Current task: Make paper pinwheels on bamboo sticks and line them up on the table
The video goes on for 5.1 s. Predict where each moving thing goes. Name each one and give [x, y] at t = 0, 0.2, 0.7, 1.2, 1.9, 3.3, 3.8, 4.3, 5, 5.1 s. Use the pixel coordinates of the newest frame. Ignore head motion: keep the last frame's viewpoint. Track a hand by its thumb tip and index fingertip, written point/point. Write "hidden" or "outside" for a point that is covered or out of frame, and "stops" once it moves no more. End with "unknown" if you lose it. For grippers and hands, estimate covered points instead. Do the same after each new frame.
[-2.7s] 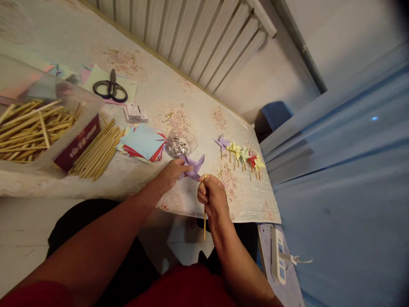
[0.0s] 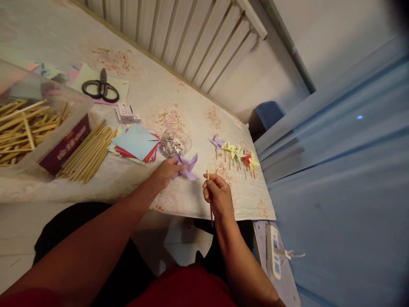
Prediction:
purple paper pinwheel: [187, 166] [187, 166] [188, 166] [188, 167] [187, 167] [187, 167] [187, 167] [181, 173] [184, 198] [187, 201]
bamboo stick: [210, 199] [209, 200] [208, 204] [207, 205] [207, 205] [207, 205] [207, 207] [214, 208] [233, 230] [233, 233]
left hand: [188, 167]/[185, 165] [188, 167]/[185, 165] [188, 167]/[185, 165] [188, 168]/[184, 165] [188, 168]/[184, 165] [189, 168]/[185, 165] [189, 167]/[186, 165] [184, 172]/[181, 170] [186, 198]/[182, 193] [189, 202]/[185, 198]
right hand: [207, 180]/[205, 176] [206, 178]/[204, 179] [205, 178]/[205, 184] [203, 181]/[202, 181] [205, 179]/[204, 183] [204, 179]/[202, 183] [204, 180]/[201, 183] [211, 189]/[208, 184] [231, 203]/[225, 200] [230, 208]/[225, 204]

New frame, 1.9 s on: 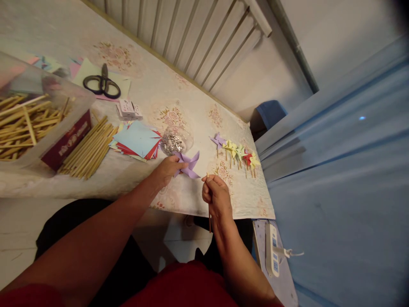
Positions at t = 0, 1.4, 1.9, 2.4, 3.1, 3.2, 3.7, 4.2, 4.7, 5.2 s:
purple paper pinwheel: [189, 165] [188, 165] [188, 165] [183, 170] [185, 196] [189, 199] [213, 223] [216, 236] [207, 236] [203, 235]
bamboo stick: [209, 203] [208, 204] [208, 205] [215, 206] [234, 228] [234, 231] [240, 249] [237, 251] [229, 256] [225, 255]
left hand: [189, 166]/[185, 163] [190, 166]/[187, 163] [190, 165]/[187, 163] [186, 170]/[182, 168] [188, 196]/[184, 191] [191, 200]/[186, 196] [217, 225]/[206, 220] [227, 241]/[211, 231] [223, 243]/[199, 231] [219, 240]/[196, 231]
right hand: [206, 178]/[205, 181] [206, 177]/[204, 181] [206, 178]/[203, 181] [212, 188]/[209, 182] [233, 201]/[226, 198] [231, 206]/[227, 202] [238, 224]/[228, 209] [237, 249]/[228, 234] [228, 256]/[224, 244] [224, 255]/[221, 245]

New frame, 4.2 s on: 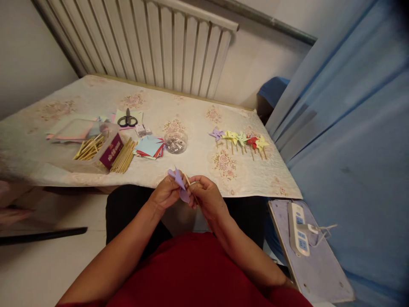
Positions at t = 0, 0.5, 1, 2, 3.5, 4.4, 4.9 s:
bamboo stick: [194, 191] [187, 193] [185, 193] [184, 191] hidden hidden hidden
left hand: [183, 184]/[181, 185] [181, 185]/[174, 185] [180, 185]/[173, 186] [180, 184]/[173, 185] [182, 183]/[175, 184] [185, 182]/[182, 180] [186, 181]/[186, 179]
right hand: [189, 187]/[189, 183] [182, 191]/[185, 188] [181, 191]/[183, 189] [181, 191]/[179, 187] [181, 190]/[178, 188] [183, 186]/[185, 190] [186, 188]/[187, 189]

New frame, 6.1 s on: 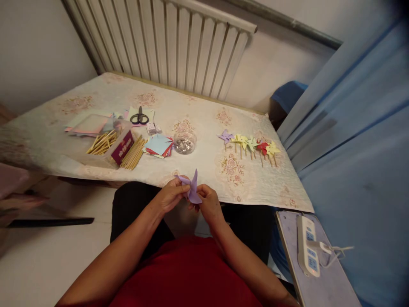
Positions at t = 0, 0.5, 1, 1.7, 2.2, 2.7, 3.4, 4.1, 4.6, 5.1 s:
purple paper pinwheel: [192, 187] [192, 188] [192, 188] [193, 187] [192, 187] [192, 187] [188, 173] [211, 146] [214, 140] [211, 141]
bamboo stick: hidden hidden hidden hidden hidden hidden [198, 190] [215, 162] [216, 158] [211, 158]
left hand: [191, 187]/[189, 186] [192, 188]/[189, 187] [192, 189]/[190, 188] [191, 187]/[190, 188] [192, 187]/[191, 189] [193, 186]/[190, 190] [188, 172]/[186, 173] [199, 158]/[199, 162] [200, 160]/[199, 162] [203, 159]/[203, 161]
right hand: [192, 193]/[192, 194] [191, 192]/[193, 195] [192, 195]/[192, 195] [192, 194]/[193, 195] [192, 194]/[193, 195] [190, 195]/[192, 196] [205, 198]/[203, 200] [217, 166]/[215, 170] [217, 164]/[214, 166] [212, 165]/[210, 167]

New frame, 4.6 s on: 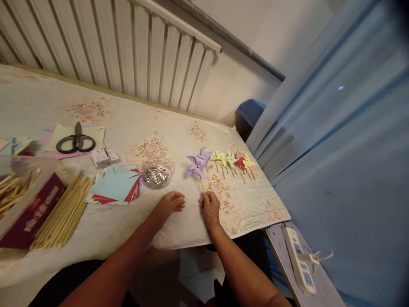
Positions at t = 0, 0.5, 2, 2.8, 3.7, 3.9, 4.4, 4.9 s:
purple paper pinwheel: [197, 166] [195, 168] [195, 184] [196, 183] [195, 184] [195, 183] [191, 179] [184, 172]
bamboo stick: [203, 188] [198, 191] [188, 208] [189, 211] [189, 212] [189, 212] [188, 205] [185, 195]
left hand: [186, 198]/[184, 199] [190, 196]/[188, 196] [192, 210]/[189, 215] [192, 211]/[189, 216] [193, 211]/[188, 216] [193, 211]/[188, 215] [191, 207]/[188, 212] [187, 198]/[183, 202]
right hand: [205, 195]/[203, 199] [201, 199]/[198, 202] [204, 206]/[199, 196] [200, 207]/[194, 199] [198, 208]/[193, 199] [197, 208]/[193, 199] [198, 207]/[194, 198] [187, 209]/[183, 212]

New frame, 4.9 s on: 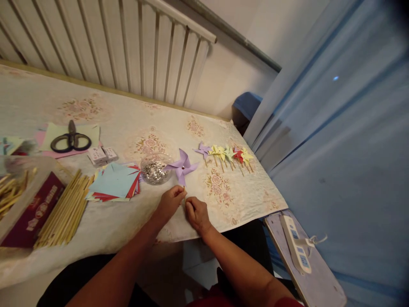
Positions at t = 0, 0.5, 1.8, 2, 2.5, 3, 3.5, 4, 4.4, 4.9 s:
purple paper pinwheel: [183, 167] [182, 169] [209, 149] stops
bamboo stick: [185, 189] [185, 191] [213, 166] stops
right hand: [187, 203]/[184, 205] [188, 201]/[185, 203] [215, 173]/[213, 173] stops

